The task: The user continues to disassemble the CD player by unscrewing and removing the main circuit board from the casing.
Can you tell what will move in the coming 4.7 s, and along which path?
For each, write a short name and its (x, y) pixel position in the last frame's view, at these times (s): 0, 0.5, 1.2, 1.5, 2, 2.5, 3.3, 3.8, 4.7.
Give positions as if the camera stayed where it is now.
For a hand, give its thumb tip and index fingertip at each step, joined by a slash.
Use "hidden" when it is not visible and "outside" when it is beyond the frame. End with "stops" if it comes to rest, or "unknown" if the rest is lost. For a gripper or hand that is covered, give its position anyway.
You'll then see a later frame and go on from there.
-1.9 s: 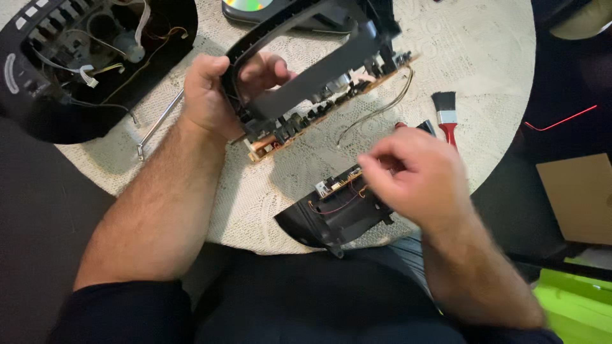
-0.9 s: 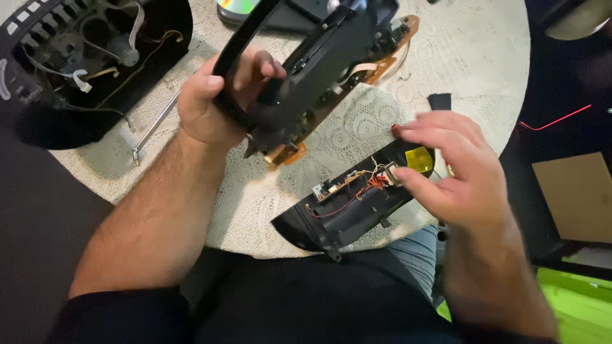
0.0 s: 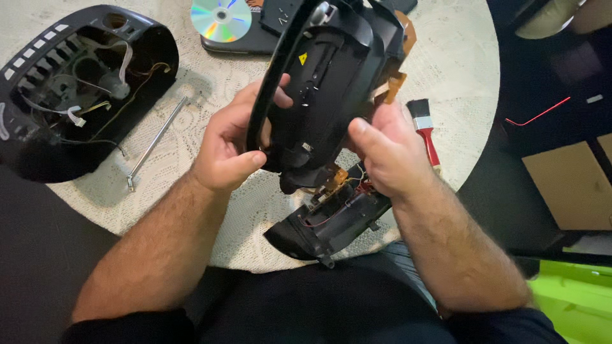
black CD mechanism with handle and main circuit board: (333, 86) (337, 83) (329, 86) (354, 82) (534, 59) (472, 53) (456, 85) (459, 84) (465, 84)
curved black casing with power board and yellow tape: (335, 218) (335, 218) (335, 218) (335, 218) (335, 218) (335, 218) (335, 218) (335, 218) (353, 212)
orange-handled screwdriver: (426, 163) (426, 163) (426, 163) (426, 163) (426, 163) (426, 163) (426, 163) (426, 163) (439, 163)
left hand: (264, 158)/(269, 146) (298, 220)/(312, 150) (301, 214)/(265, 75) (291, 216)/(267, 72) (272, 124)/(290, 108) (278, 127)/(288, 124) (275, 126)/(288, 124) (277, 122)/(289, 123) (314, 270)/(291, 213)
right hand: (353, 116)/(339, 72) (342, 108)/(362, 82) (361, 142)/(372, 79) (410, 109)/(381, 63) (588, 63)/(557, 36) (506, 54)/(491, 43) (494, 75)/(474, 77) (492, 69)/(493, 74) (421, 160)/(411, 147)

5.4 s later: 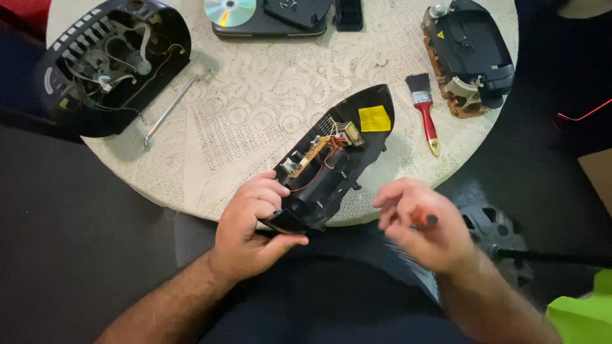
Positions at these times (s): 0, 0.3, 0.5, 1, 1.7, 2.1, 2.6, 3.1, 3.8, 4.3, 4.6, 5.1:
curved black casing with power board and yellow tape: (325, 162) (310, 154) (317, 157) (342, 162) (339, 159) (312, 150) (321, 147) (318, 146) (312, 110) (306, 102) stops
orange-handled screwdriver: (425, 219) (371, 254) (379, 227) (442, 210) (467, 167) (416, 93) (422, 72) outside outside outside outside (310, 19)
left hand: (306, 240)/(276, 221) (325, 227)/(304, 223) (329, 223)/(324, 227) (289, 125)/(279, 98) (266, 124)/(260, 77) (256, 168)/(222, 120) (258, 149)/(238, 112) (258, 102)/(270, 98) (244, 79)/(260, 76) (273, 84)/(275, 72) (269, 80)/(267, 74) (288, 111)/(285, 114)
right hand: (390, 227)/(406, 233) (341, 270)/(356, 258) (345, 242)/(369, 241) (396, 223)/(421, 221) (438, 166)/(453, 173) (397, 105)/(411, 110) (406, 89)/(415, 92) outside/(404, 0) (373, 10)/outside (325, 52)/(336, 33) (312, 64)/outside (344, 61)/(355, 43)

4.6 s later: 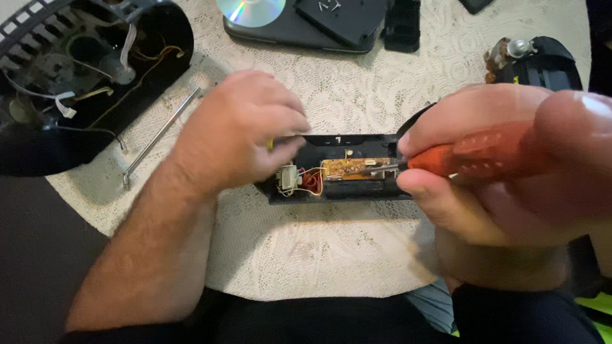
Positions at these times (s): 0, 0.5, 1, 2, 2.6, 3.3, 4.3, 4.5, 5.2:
orange-handled screwdriver: (440, 161) (469, 160) (478, 171) (463, 170) (495, 174) (492, 114) (473, 170) (484, 168) (442, 254)
left hand: (308, 136)/(307, 131) (326, 173)/(321, 177) (337, 175)/(321, 176) (332, 168)/(330, 173) (302, 120)/(296, 126) (282, 90)/(282, 100) (304, 123)/(308, 129) (274, 76)/(277, 79) (278, 104)/(277, 105)
right hand: (406, 182)/(564, 87) (444, 167)/(464, 141) (505, 157)/(591, 148) (508, 158)/(535, 155) (553, 167)/(592, 161) (516, 169)/(504, 155) (475, 198)/(473, 209) (473, 210)/(472, 212) (421, 243)/(438, 252)

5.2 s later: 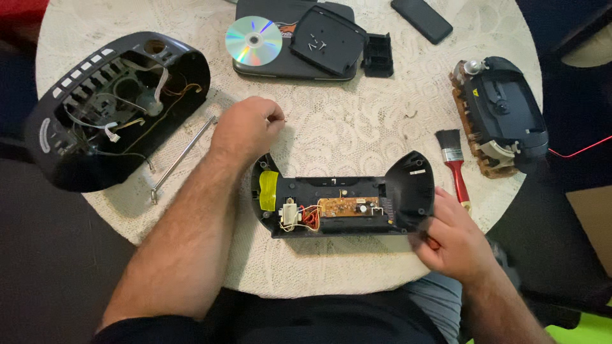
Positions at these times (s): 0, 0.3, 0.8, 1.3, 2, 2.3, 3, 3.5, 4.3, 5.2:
orange-handled screwdriver: (430, 239) (419, 232) stops
red-handled paintbrush: (454, 166) (454, 166) (457, 165) (496, 183) (342, 199) (347, 194) (354, 176) (348, 190) (407, 199) (390, 174)
left hand: (279, 124)/(278, 125) (271, 121)/(276, 125) (284, 118)/(287, 119) (287, 157)/(316, 152) (286, 171)/(278, 168) (288, 169)/(272, 165) stops
right hand: (411, 231)/(427, 237) (424, 231)/(408, 215) (461, 197)/(453, 179) (530, 198)/(549, 199) (389, 191)/(386, 193) (382, 190)/(380, 178) (368, 177)/(383, 169) (379, 177)/(378, 176) (444, 197)/(444, 177) (409, 150)/(416, 157)

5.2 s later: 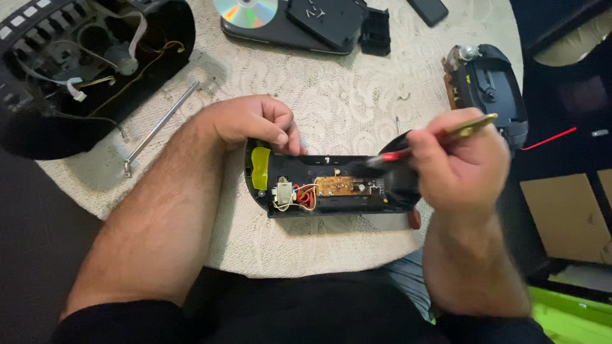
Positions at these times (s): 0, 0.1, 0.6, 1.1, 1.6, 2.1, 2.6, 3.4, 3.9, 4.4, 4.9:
curved black casing with power board and yellow tape: (335, 183) (334, 185) (333, 188) (335, 193) (337, 189) (336, 188) (339, 184) (348, 211) (337, 213) (334, 215) (326, 228)
red-handled paintbrush: (411, 151) (382, 170) (314, 171) (295, 172) (293, 150) (315, 145) (407, 132) (468, 201) (425, 208) (363, 202) (358, 205)
left hand: (282, 144)/(265, 134) (282, 143)/(265, 133) (285, 142)/(268, 136) (296, 131)/(298, 131) (292, 135)/(303, 133) (292, 133)/(302, 132) (287, 143)/(310, 136) (278, 180)/(342, 161) (282, 176)/(332, 160) (279, 178)/(330, 160) (286, 181)/(326, 169)
right hand: (418, 130)/(423, 137) (386, 153)/(383, 158) (311, 178)/(316, 171) (299, 183)/(299, 172) (293, 155)/(295, 141) (305, 138)/(317, 148) (432, 158)/(425, 123) (489, 239)/(493, 216) (421, 212)/(430, 219) (366, 219)/(363, 210) (368, 230)/(353, 216)

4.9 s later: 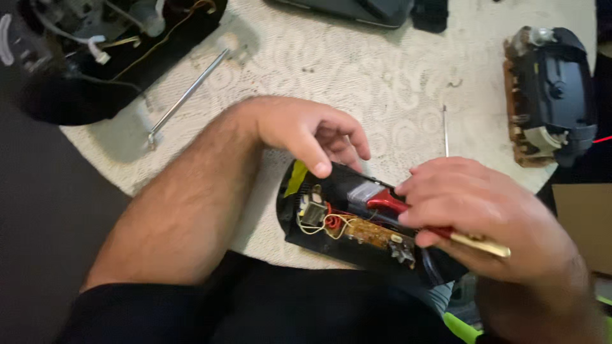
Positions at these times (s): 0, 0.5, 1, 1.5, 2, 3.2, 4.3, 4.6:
curved black casing with power board and yellow tape: (361, 227) (363, 219) (363, 215) (364, 211) (364, 208) (366, 207) (367, 208) (377, 205)
red-handled paintbrush: (406, 210) (374, 186) (369, 186) (522, 201) (468, 223) (513, 227) (464, 222) (556, 194)
left hand: (324, 174)/(366, 161) (325, 166)/(360, 157) (323, 159)/(357, 155) (322, 154)/(344, 156) (327, 153)/(334, 156) (321, 154)/(308, 138) (327, 152)/(308, 138) (328, 151)/(308, 138)
right hand: (417, 240)/(400, 221) (373, 198)/(377, 196) (369, 197)/(371, 195) (518, 208)/(526, 202) (440, 231)/(454, 235) (495, 224)/(506, 232) (443, 223)/(455, 232) (555, 248)/(581, 204)

